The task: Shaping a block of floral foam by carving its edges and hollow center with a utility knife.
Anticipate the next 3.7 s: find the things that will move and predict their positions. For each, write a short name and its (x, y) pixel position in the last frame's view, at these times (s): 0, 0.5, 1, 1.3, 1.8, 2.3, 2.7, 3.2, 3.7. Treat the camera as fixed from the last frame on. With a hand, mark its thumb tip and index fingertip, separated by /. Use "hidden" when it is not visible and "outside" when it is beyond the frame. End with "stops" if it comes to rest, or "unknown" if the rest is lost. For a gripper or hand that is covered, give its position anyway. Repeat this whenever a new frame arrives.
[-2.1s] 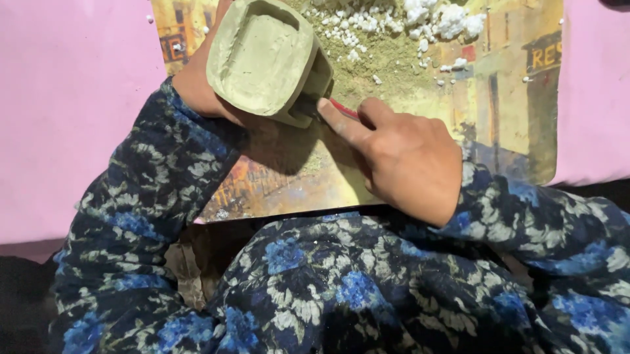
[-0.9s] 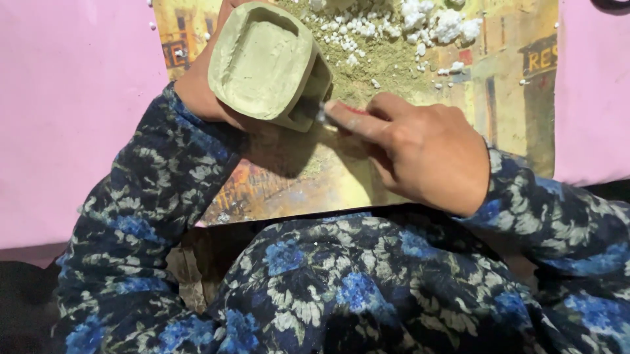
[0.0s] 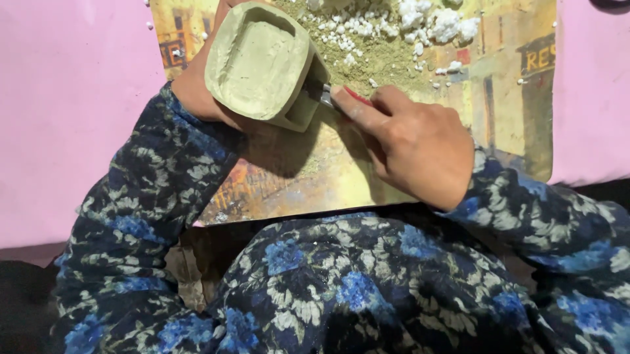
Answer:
red utility knife: (359, 100) (349, 121) (350, 123) (349, 130) (364, 105) (356, 124) (347, 111) (341, 115) (346, 100)
left hand: (261, 138)/(268, 16) (248, 140)/(267, 9) (255, 139)/(264, 19) (252, 141)/(267, 17) (254, 138)/(265, 22) (241, 141)/(266, 16) (248, 138)/(264, 14) (257, 138)/(268, 17) (252, 139)/(266, 17)
right hand: (358, 137)/(337, 92) (346, 160)/(322, 114) (363, 158)/(324, 120) (362, 155)/(327, 119) (364, 144)/(343, 98) (346, 154)/(330, 111) (337, 147)/(319, 106) (352, 152)/(315, 109) (350, 139)/(325, 90)

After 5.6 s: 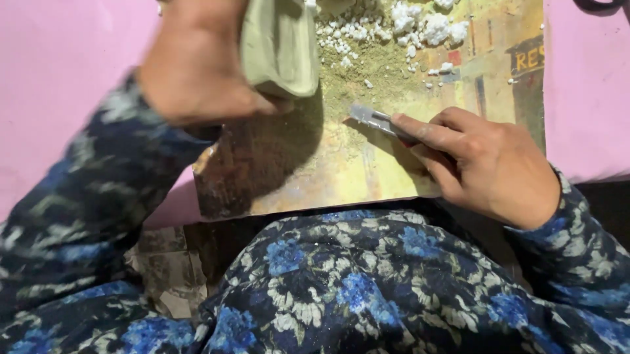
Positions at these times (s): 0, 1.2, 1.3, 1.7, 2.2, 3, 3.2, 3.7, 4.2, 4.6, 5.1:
pale green hollow foam block: (280, 45) (260, 77) (262, 79) (277, 90) (257, 76) (239, 87) (237, 88) (237, 90) (268, 97) (266, 94) (264, 88)
red utility knife: (411, 135) (422, 84) (420, 80) (423, 97) (423, 97) (421, 95) (423, 89) (395, 162) (336, 160) (334, 164) (336, 158)
left hand: (290, 108)/(290, 6) (187, 82)/(233, 59) (173, 61)/(239, 40) (202, 75)/(271, 42) (191, 66)/(272, 6) (159, 86)/(266, 7) (154, 82)/(265, 9) (182, 129)/(252, 5) (246, 161)/(271, 44) (243, 156)/(270, 44) (237, 153)/(263, 37)
right hand: (422, 160)/(396, 121) (431, 104)/(416, 65) (426, 101)/(411, 59) (326, 200)/(322, 140) (249, 164)/(270, 114) (426, 110)/(432, 74) (425, 115)/(438, 79) (406, 176)/(409, 122) (341, 186)/(319, 134) (343, 183)/(317, 138) (345, 181)/(325, 131)

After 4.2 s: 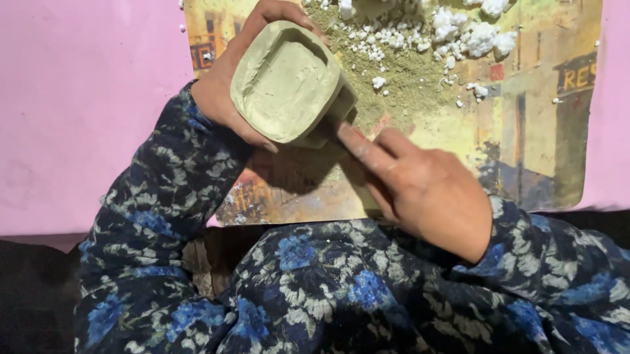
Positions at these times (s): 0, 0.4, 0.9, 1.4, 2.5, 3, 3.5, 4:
red utility knife: (359, 152) (357, 157) (360, 150) (369, 136) (364, 138) (358, 156) (357, 154) (365, 134)
right hand: (363, 180)/(343, 125) (366, 177)/(341, 129) (367, 176)/(350, 123) (374, 167)/(360, 115) (366, 175)/(353, 122) (364, 173)/(347, 124) (357, 167)/(344, 120) (363, 163)/(353, 108)

